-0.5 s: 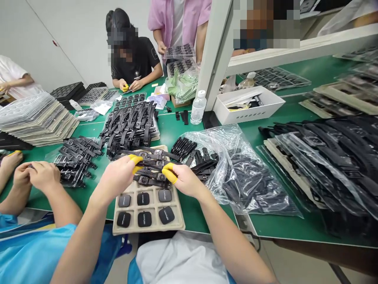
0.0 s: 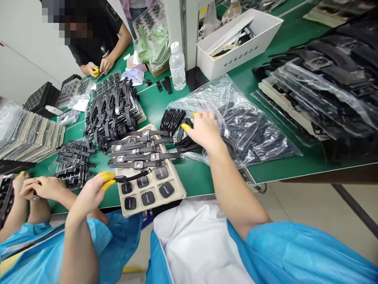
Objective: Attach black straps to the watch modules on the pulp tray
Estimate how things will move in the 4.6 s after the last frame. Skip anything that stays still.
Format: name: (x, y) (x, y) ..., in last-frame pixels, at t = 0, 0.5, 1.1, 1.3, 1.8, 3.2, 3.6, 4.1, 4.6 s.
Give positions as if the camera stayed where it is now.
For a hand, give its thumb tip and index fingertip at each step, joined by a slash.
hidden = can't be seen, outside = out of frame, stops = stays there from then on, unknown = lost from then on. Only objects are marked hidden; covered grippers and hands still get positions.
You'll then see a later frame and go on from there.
black watch module: (161, 173) (161, 173) (161, 173) (161, 173) hidden (154, 148) (154, 148) (114, 145) (149, 144)
black watch straps: (137, 175) (138, 172) (114, 177) stops
black watch straps: hidden hidden (194, 126) (191, 126) (183, 132) (172, 153) (172, 153) (145, 147) (167, 153)
left hand: (109, 182)/(115, 179) (114, 174)/(117, 173) (151, 180)/(152, 174) (160, 178)/(156, 178) (159, 175)/(158, 176) (153, 153)/(157, 140) (152, 152)/(156, 140) (118, 140)/(121, 140) (149, 145)/(151, 136)
right hand: (181, 123)/(189, 120) (192, 132)/(200, 126) (186, 117)/(187, 113) (188, 108)/(187, 107) (174, 120)/(174, 130) (152, 149)/(158, 151) (151, 148)/(158, 151) (152, 152)/(159, 158) (152, 147)/(159, 150)

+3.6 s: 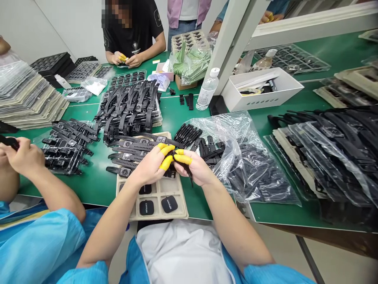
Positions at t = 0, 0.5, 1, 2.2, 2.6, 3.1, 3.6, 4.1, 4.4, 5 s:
black watch module: (169, 155) (132, 138) (164, 149) (170, 157) (171, 154) (156, 164) (168, 183) stops
black watch straps: (185, 166) (159, 151) (177, 164) (182, 166) (182, 166) (169, 168) (186, 187) stops
left hand: (169, 159)/(176, 148) (143, 135)/(140, 136) (167, 150)/(170, 142) (174, 164)/(178, 151) (173, 160)/(177, 146) (136, 163)/(142, 161) (151, 177)/(151, 174) (146, 194)/(144, 193) (147, 191)/(144, 192) (143, 190)/(139, 191)
right hand: (173, 154)/(175, 159) (172, 158)/(174, 167) (175, 154)/(177, 159) (171, 158)/(178, 165) (173, 156)/(176, 159) (178, 171)/(182, 176) (189, 179)/(191, 176) (192, 157)/(188, 153) (194, 159)/(189, 155) unknown

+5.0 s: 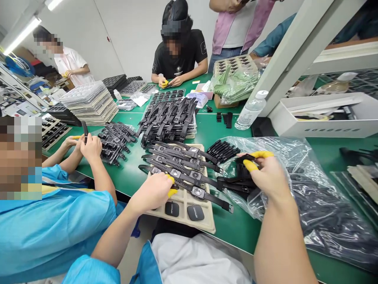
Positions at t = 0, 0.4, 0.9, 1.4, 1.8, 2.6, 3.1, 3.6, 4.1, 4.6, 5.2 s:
black watch module: hidden (203, 145) (210, 162) (212, 161) (213, 162) (214, 163) (212, 164) (213, 164) (211, 164) (211, 160) (179, 142)
black watch straps: hidden (225, 166) (221, 175) (222, 171) (222, 171) (223, 172) (221, 173) (222, 172) (220, 173) (223, 174) (206, 163)
left hand: (172, 188)/(168, 189) (201, 153)/(206, 146) (202, 164)/(217, 158) (206, 166)/(218, 156) (213, 170)/(216, 158) (212, 168)/(218, 160) (210, 170)/(213, 167) (211, 169)/(216, 161) (209, 169)/(211, 167) (212, 167)/(214, 158) (190, 137)/(180, 140)

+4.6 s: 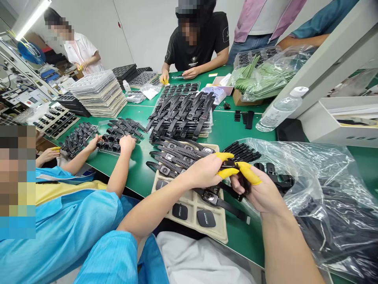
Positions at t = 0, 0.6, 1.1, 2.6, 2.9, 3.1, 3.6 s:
black watch module: (229, 163) (195, 141) (224, 159) hidden (228, 171) (227, 167) (227, 168)
black watch straps: (243, 181) (224, 166) (233, 176) hidden (236, 179) (235, 179) (237, 185)
left hand: (229, 171)/(232, 160) (210, 136)/(195, 138) (222, 163)/(232, 155) unknown
right hand: (239, 166)/(235, 174) (230, 170)/(223, 182) (234, 168)/(231, 172) unknown

